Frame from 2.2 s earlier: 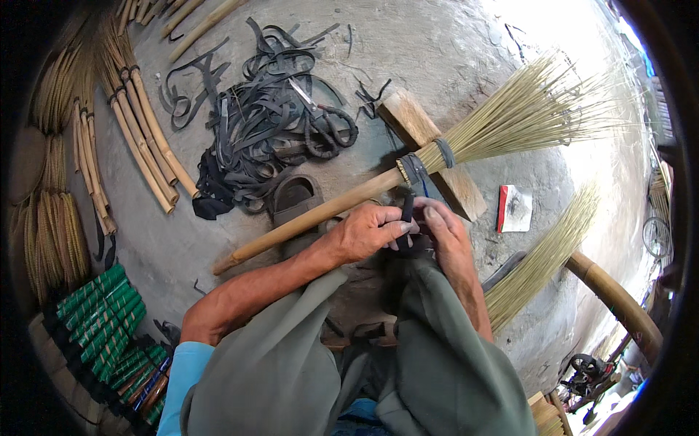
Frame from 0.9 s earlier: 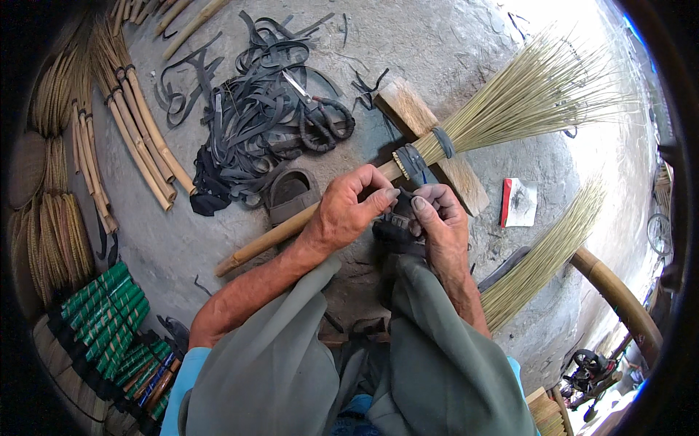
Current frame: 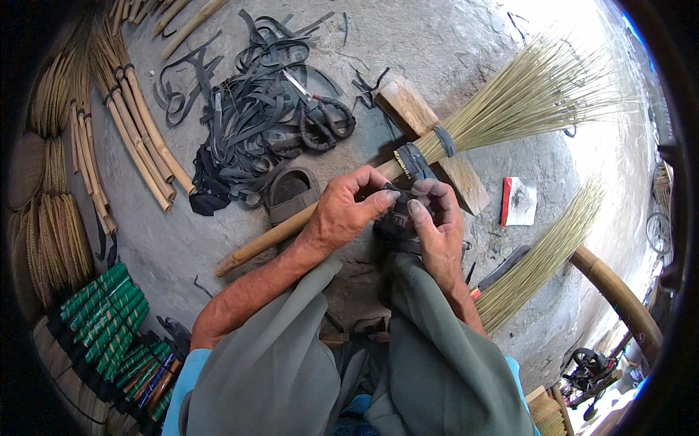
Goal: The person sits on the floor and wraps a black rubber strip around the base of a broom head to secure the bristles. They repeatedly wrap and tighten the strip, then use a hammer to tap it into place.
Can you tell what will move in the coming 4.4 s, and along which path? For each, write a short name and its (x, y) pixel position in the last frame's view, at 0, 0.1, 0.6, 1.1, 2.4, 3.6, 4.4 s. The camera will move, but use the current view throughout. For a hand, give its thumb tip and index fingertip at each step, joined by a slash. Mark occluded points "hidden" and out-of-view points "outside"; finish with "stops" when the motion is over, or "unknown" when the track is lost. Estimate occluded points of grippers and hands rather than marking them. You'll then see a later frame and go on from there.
grass broom with bamboo handle: (444, 141) (444, 141) (444, 141) (444, 141) (444, 141) (422, 164) (417, 156)
wide black rubber strip: (403, 199) (401, 201) (405, 195) (400, 201) (412, 202) (436, 210) (414, 183)
left hand: (394, 197)/(388, 194) (393, 195)/(384, 195) (396, 195)/(390, 184) (394, 202)/(390, 197) (412, 186)/(425, 183) (416, 185)/(416, 157) (398, 160)/(398, 133)
right hand: (412, 201)/(414, 190) (405, 205)/(412, 190) (412, 205)/(411, 198) (409, 201)/(406, 196) (420, 192)/(418, 188) (446, 190)/(438, 189) (433, 171)/(425, 173)

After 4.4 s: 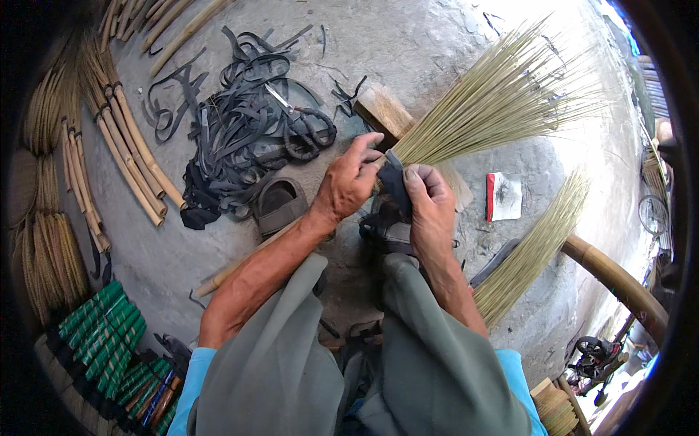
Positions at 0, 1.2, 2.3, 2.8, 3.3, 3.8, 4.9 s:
wide black rubber strip: (395, 185) (392, 186) (437, 206) (434, 204) (436, 206) (430, 202) (404, 180)
left hand: (379, 164)/(377, 138) (392, 163)/(386, 154) (393, 169)/(384, 144) (394, 169)/(382, 141) (393, 168)/(382, 142) (394, 167)/(385, 137) (400, 167)/(388, 136)
right hand: (412, 171)/(405, 174) (401, 171)/(393, 184) (497, 200)/(502, 196) (503, 200)/(503, 201) (508, 198)/(506, 200) (504, 194)/(497, 199) (412, 167)/(419, 170)

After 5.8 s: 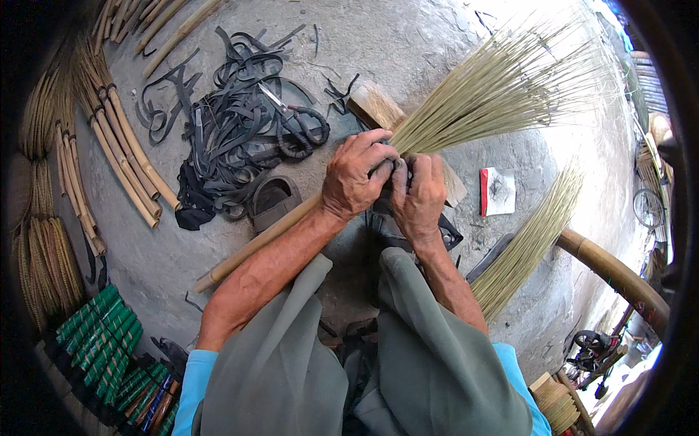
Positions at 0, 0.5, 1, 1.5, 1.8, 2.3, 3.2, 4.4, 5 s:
grass broom with bamboo handle: (395, 145) (394, 146) (399, 142) (399, 140) (400, 140) (398, 139) (396, 142) (374, 179) (407, 112)
wide black rubber strip: (401, 174) (404, 177) (422, 201) (413, 197) (413, 229) (404, 197) (407, 204) (390, 222) (428, 182)
hammer with dark handle: hidden hidden (440, 256) (449, 254) (451, 217) (428, 191) (451, 196) (435, 260) (445, 251)
left hand: (390, 164)/(393, 151) (391, 163)/(392, 152) (395, 158)/(394, 149) (395, 157)/(392, 147) (395, 157)/(392, 145) (395, 156)/(392, 145) (398, 163)/(384, 130) (371, 197)/(355, 187) (389, 207)/(343, 118)
right hand: (400, 163)/(408, 161) (419, 192)/(426, 179) (431, 283)/(441, 272) (447, 284)/(455, 270) (438, 243)/(444, 230) (433, 225)/(439, 209) (430, 219)/(438, 196) (440, 286)/(452, 269) (450, 238)/(444, 237)

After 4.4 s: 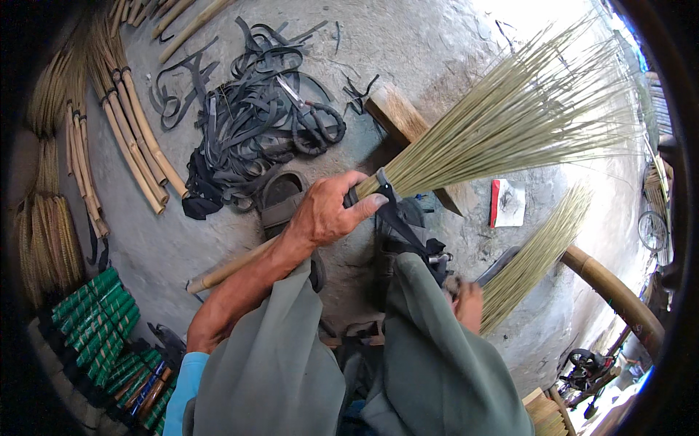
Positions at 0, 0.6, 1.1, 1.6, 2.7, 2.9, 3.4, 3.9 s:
grass broom with bamboo handle: (388, 182) (447, 119) (426, 152) (395, 155) (391, 169) (389, 171) (389, 172) (379, 152)
wide black rubber strip: (401, 227) (440, 188) (521, 260) (490, 222) (408, 221) (390, 204) (400, 204) (380, 165)
hammer with dark handle: (440, 267) (453, 259) stops
left hand: (385, 200)/(368, 188) (424, 215)/(376, 118) (409, 187)/(381, 150) (387, 178)/(364, 164) (383, 185)/(368, 170) (385, 190)/(370, 170) (388, 189)/(370, 172) (374, 168)/(363, 136)
right hand: (444, 294)/(456, 278) (457, 247)/(451, 245) (571, 362)/(572, 327) (601, 323)/(590, 305) (435, 231)/(442, 215) (398, 196)/(399, 198) (413, 203)/(411, 212) (392, 177)/(393, 179)

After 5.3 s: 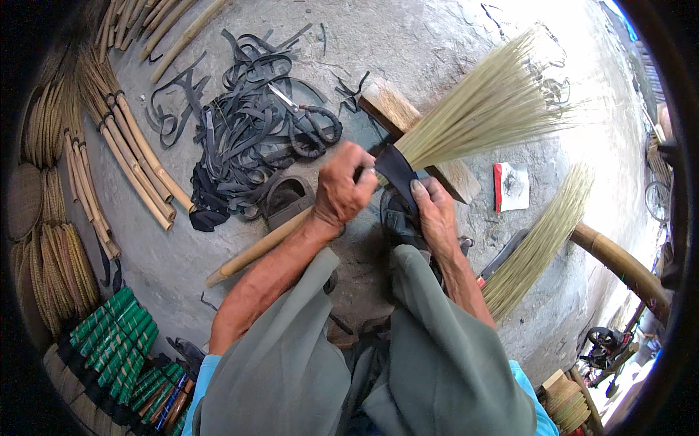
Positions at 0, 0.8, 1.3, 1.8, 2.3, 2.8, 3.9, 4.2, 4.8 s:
grass broom with bamboo handle: (400, 156) (393, 147) (390, 147) (382, 141) (385, 145) (383, 145) (394, 156) stops
wide black rubber strip: (396, 172) (390, 165) (402, 171) (381, 157) (384, 166) (383, 166) (390, 175) (386, 171) (396, 196)
left hand: (372, 168)/(368, 156) (368, 177)/(366, 168) (369, 177)/(368, 168) (374, 167)/(361, 138) (365, 177)/(367, 167) (372, 176)/(363, 143) (377, 185)/(374, 150) (380, 187)/(373, 151) (377, 185)/(360, 152)
right hand: (415, 178)/(413, 192) (410, 179)/(415, 187) (425, 175)/(418, 174) (396, 164)/(404, 177) (399, 177)/(396, 183) (399, 170)/(399, 185) (407, 182)/(408, 193) (397, 171)/(402, 188) (411, 176)/(407, 188)

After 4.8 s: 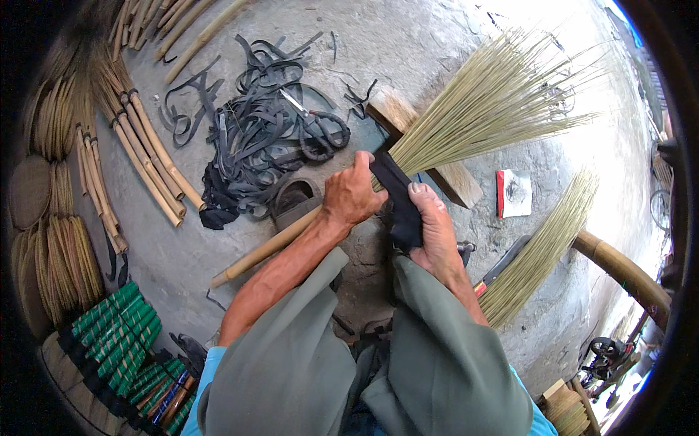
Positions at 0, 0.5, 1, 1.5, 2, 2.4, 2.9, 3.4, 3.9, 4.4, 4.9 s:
grass broom with bamboo handle: (394, 162) (399, 157) (398, 153) (397, 146) (388, 139) (385, 138) (386, 139) (383, 140) (398, 149) stops
wide black rubber strip: (400, 198) (396, 174) (393, 166) (393, 168) (380, 159) (378, 151) (382, 156) (377, 150) (402, 193) stops
left hand: (383, 189)/(367, 157) (388, 185)/(377, 159) (384, 137)/(388, 156) (383, 132)/(376, 139) (374, 125)/(368, 132) (365, 124)/(358, 128) (370, 135)/(363, 134) (386, 151)/(368, 133) (399, 162)/(380, 139) (401, 163)/(378, 135) (402, 163)/(387, 134)
right hand: (414, 180)/(410, 191) (411, 176)/(407, 190) (404, 162)/(409, 183) (397, 158)/(398, 173) (389, 151)/(399, 167) (386, 151)/(384, 164) (390, 154)/(386, 164) (401, 174)/(402, 190) (506, 210)/(504, 212) (507, 204)/(512, 199) (507, 206)/(510, 204)

